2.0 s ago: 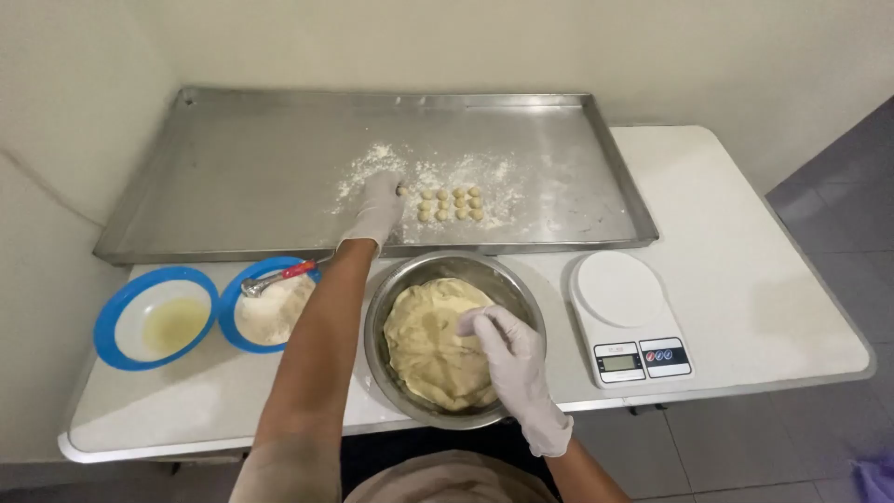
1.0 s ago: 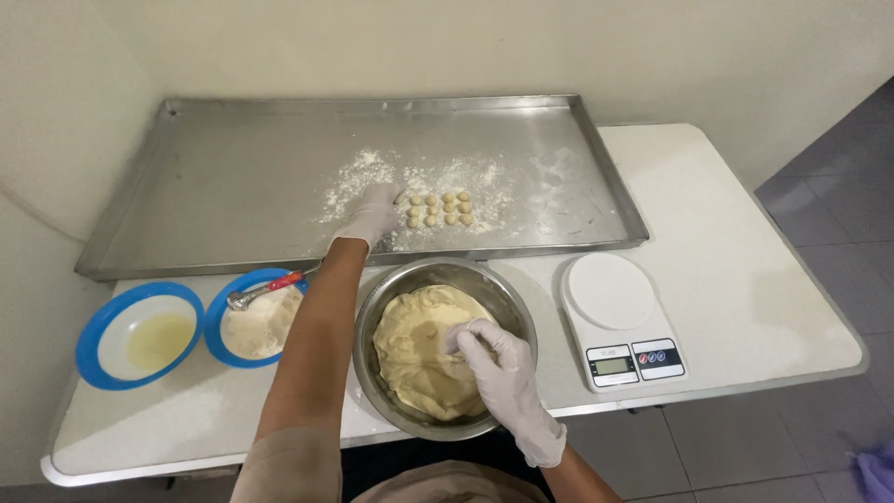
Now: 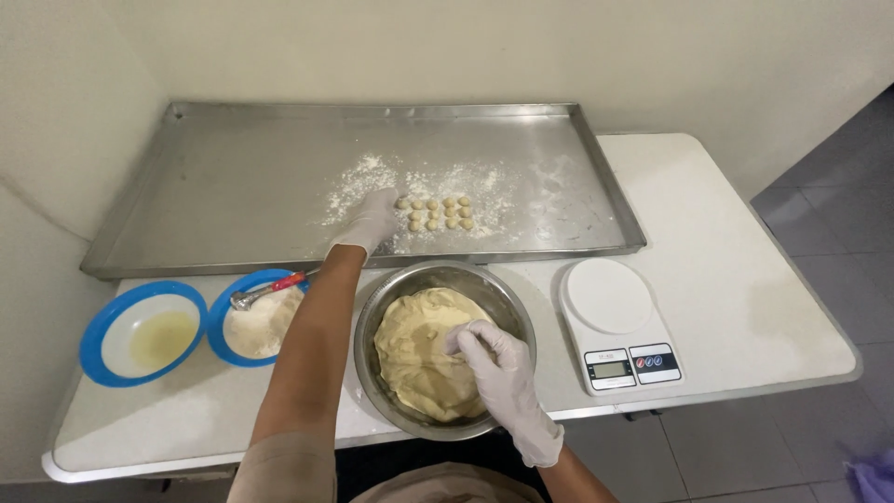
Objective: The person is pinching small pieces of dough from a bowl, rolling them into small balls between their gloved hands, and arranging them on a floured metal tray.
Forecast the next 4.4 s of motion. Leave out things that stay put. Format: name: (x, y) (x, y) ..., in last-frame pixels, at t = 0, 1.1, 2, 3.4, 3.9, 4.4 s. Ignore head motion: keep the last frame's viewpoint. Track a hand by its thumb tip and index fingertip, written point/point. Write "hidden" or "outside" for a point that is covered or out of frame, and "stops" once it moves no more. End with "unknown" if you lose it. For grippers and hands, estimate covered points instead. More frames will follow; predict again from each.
small dough ball: hidden hidden hidden (507, 290) (435, 331) (431, 337)
left hand: (377, 219)/(407, 194) (420, 335)/(446, 329) (408, 340)/(437, 332) (420, 327)/(431, 315) (450, 356)/(438, 309) (436, 345)/(430, 312)
right hand: (462, 336)/(446, 353) (473, 338)/(474, 318) (491, 352)/(489, 323) (495, 302)/(496, 287) (429, 324)/(433, 331) (418, 352)/(429, 331)

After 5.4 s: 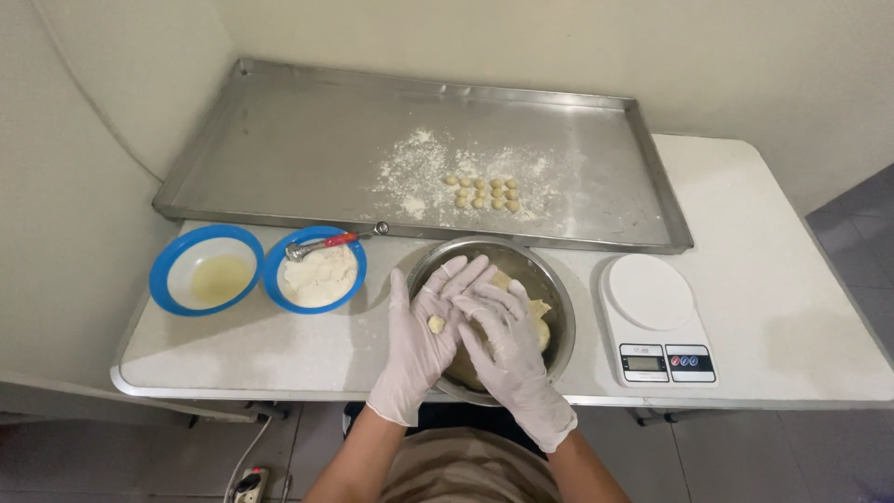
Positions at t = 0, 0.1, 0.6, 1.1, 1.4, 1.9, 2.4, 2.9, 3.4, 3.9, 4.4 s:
left hand: (396, 267)/(465, 258) (394, 266)/(466, 257) (385, 271)/(465, 255) (370, 280)/(455, 250) (365, 282)/(444, 249) (366, 278)/(444, 248) (374, 279)/(448, 254) stops
right hand: (462, 322)/(456, 301) (464, 325)/(454, 301) (427, 387)/(418, 333) (418, 395)/(413, 326) (424, 390)/(430, 339) (428, 398)/(426, 343) (422, 397)/(419, 339) (421, 397)/(418, 335) (419, 391)/(420, 329) (414, 391)/(417, 318) (420, 382)/(426, 312)

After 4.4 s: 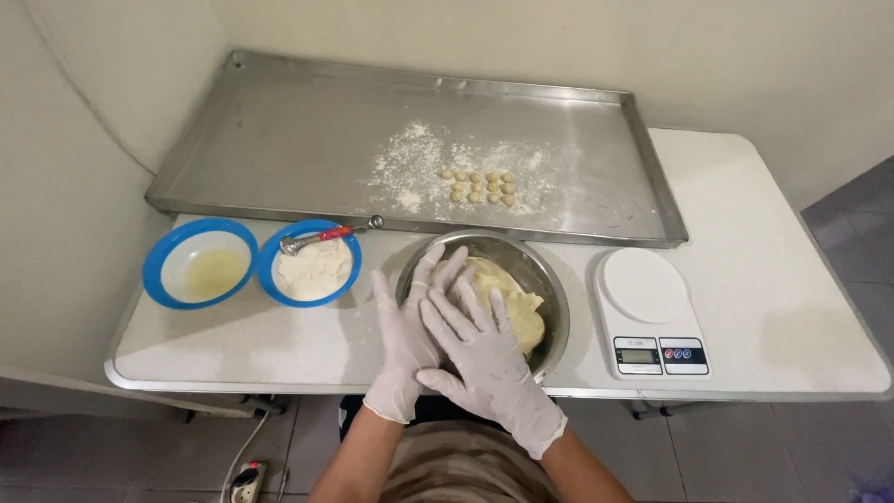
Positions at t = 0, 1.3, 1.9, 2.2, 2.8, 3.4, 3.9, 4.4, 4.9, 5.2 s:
right hand: (417, 374)/(423, 304) (417, 393)/(418, 326) (412, 385)/(413, 308) (416, 384)/(427, 324) (429, 361)/(442, 307) (419, 382)/(419, 327) (419, 379)/(418, 322) (416, 388)/(419, 320) (420, 373)/(425, 306) (431, 371)/(422, 327)

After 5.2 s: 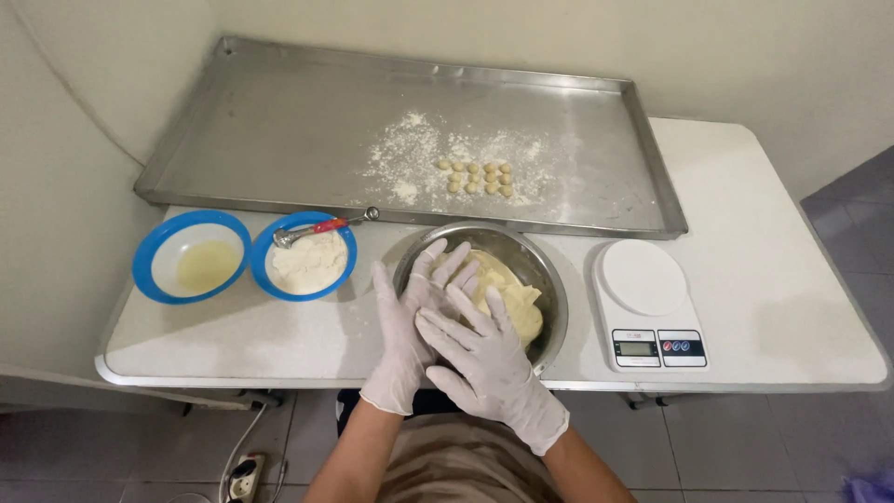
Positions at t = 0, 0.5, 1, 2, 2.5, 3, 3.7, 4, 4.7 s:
right hand: (428, 366)/(419, 321) (431, 357)/(425, 310) (418, 378)/(415, 323) (418, 382)/(418, 321) (418, 367)/(420, 304) (416, 374)/(417, 309) (424, 361)/(429, 311) (418, 364)/(420, 304) (425, 364)/(437, 310)

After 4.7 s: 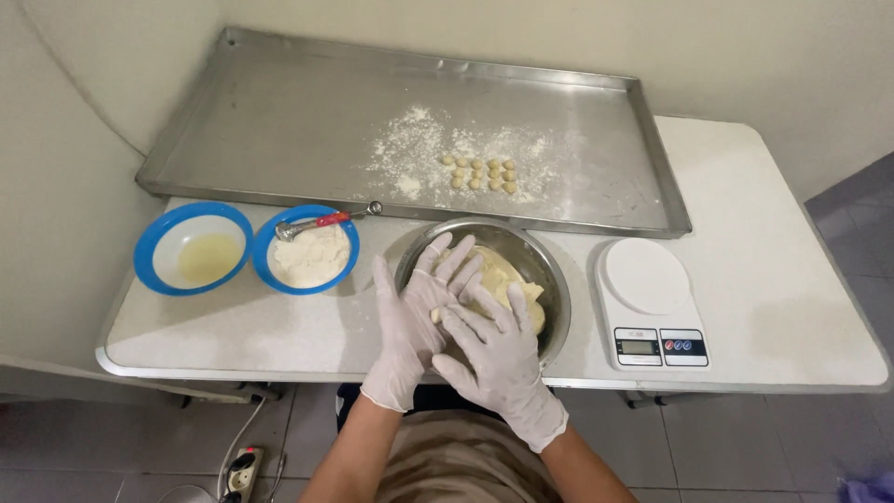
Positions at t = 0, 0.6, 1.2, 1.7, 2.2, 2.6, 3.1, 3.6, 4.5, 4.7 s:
left hand: (371, 258)/(448, 234) (382, 254)/(453, 236) (376, 258)/(451, 236) (376, 258)/(449, 237) (378, 254)/(448, 238) (372, 259)/(447, 235) (370, 259)/(443, 234) (373, 258)/(448, 235) (384, 256)/(456, 239) (391, 253)/(462, 239)
right hand: (428, 361)/(441, 307) (429, 390)/(425, 318) (417, 372)/(422, 303) (424, 360)/(436, 296) (426, 366)/(430, 322) (427, 354)/(439, 302) (430, 357)/(436, 307) (427, 350)/(440, 299) (440, 335)/(438, 296) (443, 332)/(444, 294)

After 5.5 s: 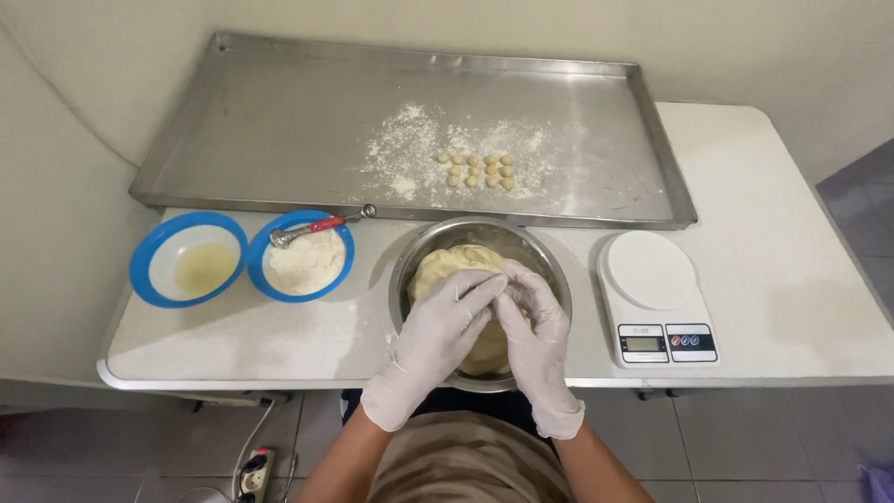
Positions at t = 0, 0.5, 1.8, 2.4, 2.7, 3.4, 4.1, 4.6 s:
small dough ball: (440, 223) (439, 178) hidden hidden hidden (441, 164) stops
left hand: (490, 307)/(501, 286) (445, 187)/(453, 170) (422, 166)/(430, 154) (428, 154)/(440, 147) (414, 174)/(438, 143) (420, 184)/(438, 147) (422, 180)/(445, 158) (419, 181)/(436, 148)
right hand: (496, 298)/(505, 265) (515, 287)/(505, 285) (510, 290)/(500, 302) stops

